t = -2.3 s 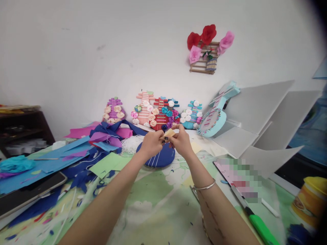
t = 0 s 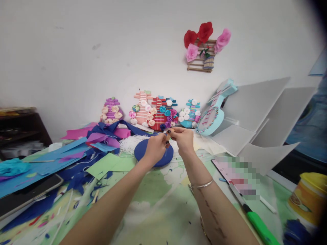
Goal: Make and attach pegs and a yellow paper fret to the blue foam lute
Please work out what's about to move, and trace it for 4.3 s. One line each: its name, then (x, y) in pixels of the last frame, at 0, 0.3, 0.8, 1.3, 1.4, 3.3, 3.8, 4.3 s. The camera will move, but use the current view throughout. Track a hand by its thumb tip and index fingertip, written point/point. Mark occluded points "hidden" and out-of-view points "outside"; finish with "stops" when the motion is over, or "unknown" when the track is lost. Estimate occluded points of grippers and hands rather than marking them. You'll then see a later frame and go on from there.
yellow paper strip: (167, 138) (165, 145) (168, 147) (151, 133) (152, 132) (155, 134) (183, 167) (168, 184)
left hand: (166, 143)/(168, 143) (169, 144)/(168, 143) (173, 148)/(172, 145) (153, 132)/(151, 129) (153, 131)/(150, 129) (155, 128)/(153, 127) (177, 172)/(181, 178) (159, 181)/(163, 187)
right hand: (167, 131)/(168, 130) (166, 132)/(165, 131) (170, 135)/(169, 132) (157, 141)/(158, 141) (156, 141)/(157, 143) unknown

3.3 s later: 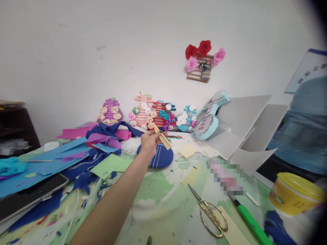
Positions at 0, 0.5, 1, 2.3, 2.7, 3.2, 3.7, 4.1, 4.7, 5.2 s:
yellow paper strip: (162, 137) (187, 168) (172, 183) (172, 172) (172, 172) (167, 177) (166, 178) (167, 178) (173, 173) (170, 171)
left hand: (162, 132)/(160, 131) (182, 172)/(185, 177) (164, 180)/(168, 186) (176, 176)/(169, 173) (177, 176)/(171, 171) (166, 167)/(163, 164) (164, 164)/(161, 161) (173, 174)/(167, 172) (176, 180)/(173, 177) (173, 176)/(169, 172)

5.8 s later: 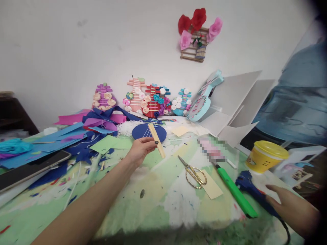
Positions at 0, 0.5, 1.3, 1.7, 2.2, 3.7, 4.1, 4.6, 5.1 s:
yellow paper strip: (157, 140) (157, 142) (164, 151) (165, 152) (164, 151) (163, 151) stops
blue hot glue gun: (253, 189) (256, 184) (183, 144) (182, 145) (183, 147) (185, 154) (186, 155) (186, 156) (188, 157)
left hand: (159, 142)/(156, 140) (158, 143)/(156, 141) (165, 153)/(164, 151) (165, 155)/(165, 152) (164, 153)/(164, 151) (164, 153)/(161, 151) (163, 152)/(161, 150) stops
right hand: (263, 191)/(260, 189) (258, 193)/(258, 189) (180, 153)/(178, 161) (180, 153)/(181, 167) (180, 155)/(182, 170) (182, 163)/(185, 181) (182, 164)/(183, 176) (183, 166)/(186, 185) (185, 168)/(186, 184)

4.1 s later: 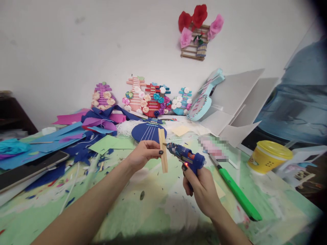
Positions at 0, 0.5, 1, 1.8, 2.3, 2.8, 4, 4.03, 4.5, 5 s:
yellow paper strip: (163, 150) (163, 149) (162, 149) (163, 151) (162, 150) (162, 151) (160, 147) (160, 147) (159, 145) (158, 142)
blue hot glue gun: (188, 157) (188, 158) (190, 159) (191, 156) (190, 161) (191, 166) (192, 178) (192, 180) (214, 185) (233, 186)
left hand: (163, 152)/(161, 150) (163, 151)/(160, 149) (162, 150)/(160, 148) (163, 153)/(161, 151) (161, 151)/(159, 149) (162, 152)/(159, 150) (160, 148)/(157, 145) (160, 148)/(157, 145) (159, 146)/(157, 143) (159, 145)/(156, 142)
right hand: (184, 165)/(184, 178) (184, 167)/(187, 187) (186, 170)/(188, 186) (189, 164)/(188, 176) (187, 172)/(192, 192) (190, 175)/(185, 184) (192, 190)/(196, 204) (192, 192)/(196, 204) (222, 203)/(216, 186) unknown

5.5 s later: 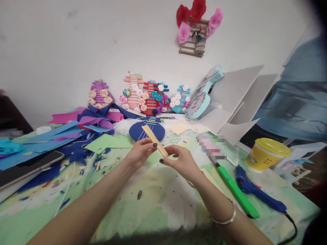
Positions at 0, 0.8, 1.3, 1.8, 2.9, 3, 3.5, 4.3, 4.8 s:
left hand: (157, 144)/(154, 142) (159, 144)/(156, 143) (159, 144)/(156, 143) (158, 141)/(156, 141) (162, 145)/(160, 145) (161, 145)/(160, 145) (162, 147)/(161, 146) (154, 140)/(152, 137) (152, 137)/(149, 135)
right hand: (163, 160)/(163, 151) (166, 154)/(163, 150) (165, 154)/(164, 158) (167, 154)/(166, 159) (164, 158)/(161, 159) (164, 158)/(161, 160) (163, 155)/(161, 157) (163, 159)/(160, 162) (164, 159)/(161, 162)

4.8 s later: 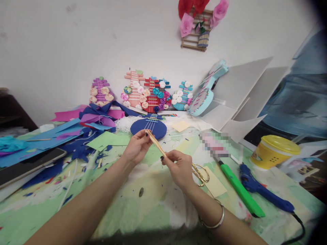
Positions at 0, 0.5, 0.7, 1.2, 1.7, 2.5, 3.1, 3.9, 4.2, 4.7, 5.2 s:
yellow paper strip: (156, 143) (158, 141) (158, 141) (162, 148) (165, 153) (163, 155) (164, 155) (165, 152) (164, 153) (164, 154) (162, 151)
left hand: (153, 134)/(150, 132) (159, 140)/(160, 139) (161, 143)/(161, 143) (166, 149)/(164, 146) (169, 156)/(168, 151) (167, 157)/(167, 152) (170, 156)/(166, 154) (170, 154)/(165, 153) (169, 154)/(164, 154) (169, 154)/(164, 153) (168, 151)/(161, 151)
right hand: (166, 157)/(162, 160) (167, 156)/(164, 156) (166, 157)/(162, 159) (170, 150)/(169, 140) (176, 142)/(168, 140) (172, 143)/(162, 141) (165, 146)/(162, 142) (168, 139)/(162, 140) (167, 141)/(163, 144) (167, 141)/(163, 144) (160, 139)/(160, 136)

